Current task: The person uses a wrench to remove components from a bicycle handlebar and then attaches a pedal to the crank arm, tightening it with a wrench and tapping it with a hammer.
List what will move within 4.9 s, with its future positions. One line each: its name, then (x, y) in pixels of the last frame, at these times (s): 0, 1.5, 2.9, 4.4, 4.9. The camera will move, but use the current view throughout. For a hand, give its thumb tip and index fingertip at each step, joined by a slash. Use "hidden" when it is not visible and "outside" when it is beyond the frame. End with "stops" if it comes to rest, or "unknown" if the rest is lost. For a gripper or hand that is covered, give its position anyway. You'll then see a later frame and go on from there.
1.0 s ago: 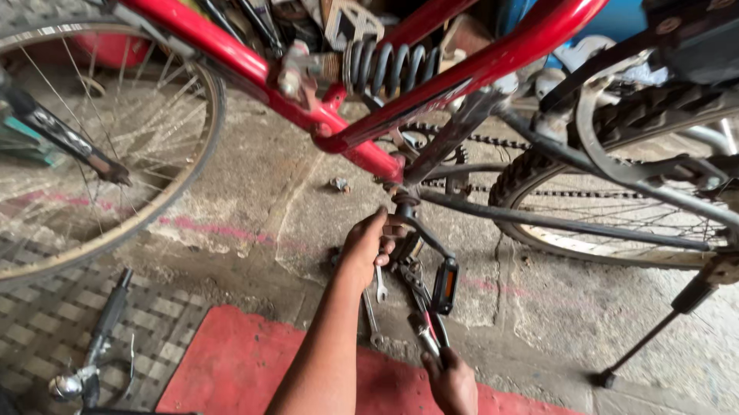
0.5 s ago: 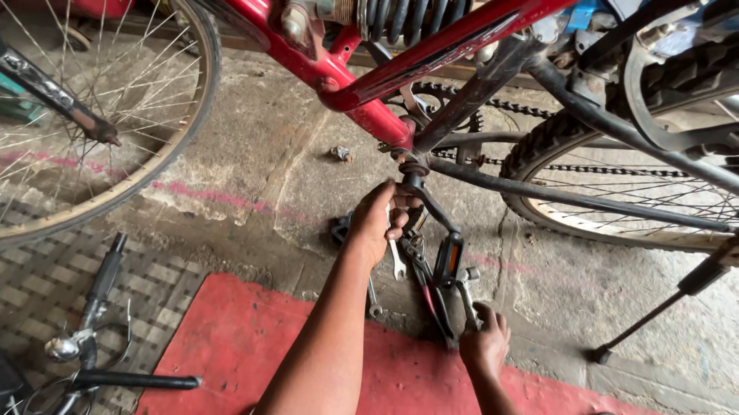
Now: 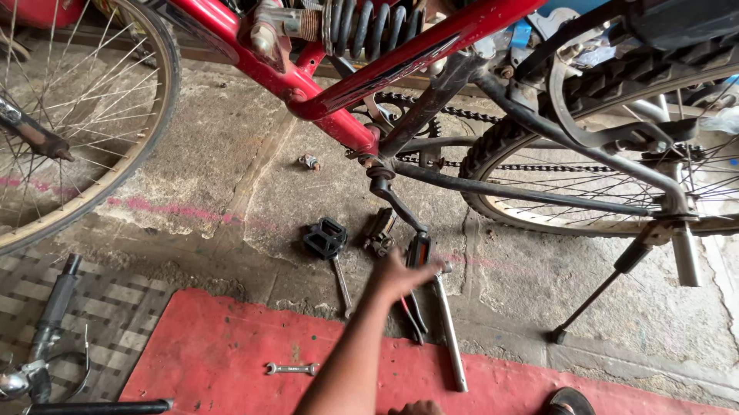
small silver open-end wrench: (291, 369) (291, 369) (291, 369) (350, 343) (375, 291)
black pedal with orange reflector: (419, 252) (328, 210) (326, 198) (317, 223) (320, 219)
dark metal crank arm: (400, 206) (377, 191) hidden (353, 184) (353, 182)
left hand: (437, 257)/(402, 250) (334, 213)/(323, 222) (336, 210)/(332, 215) (331, 158)/(312, 153) (330, 159)/(316, 153)
right hand: (404, 372)/(408, 364) (324, 267)/(338, 248) (326, 248)/(338, 205) (366, 354)/(364, 335) (374, 310)/(372, 308)

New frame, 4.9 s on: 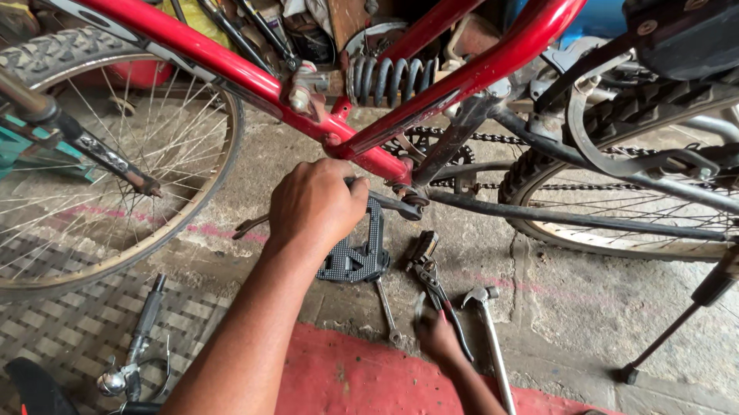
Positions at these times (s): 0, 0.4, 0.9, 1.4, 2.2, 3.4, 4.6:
small silver open-end wrench: (420, 309) (441, 201) (427, 205) (426, 220) (442, 240) (429, 220) hidden
black pedal with orange reflector: (353, 244) (348, 248) (346, 248) (341, 250) (344, 250) (348, 247) (321, 242)
dark metal crank arm: (390, 202) (383, 202) (381, 200) (381, 202) (383, 203) (384, 199) (367, 201)
left hand: (363, 184)/(351, 178) (361, 183)/(349, 178) (360, 183)/(348, 177) (356, 182)/(342, 186) (359, 179)/(348, 183) (358, 178)/(353, 172) (359, 261)/(353, 266)
right hand: (421, 328)/(419, 325) (429, 212)/(428, 209) (415, 205)/(429, 211) (436, 225)/(425, 226) (454, 229)/(452, 226) (442, 221)/(437, 230) (422, 301)/(430, 296)

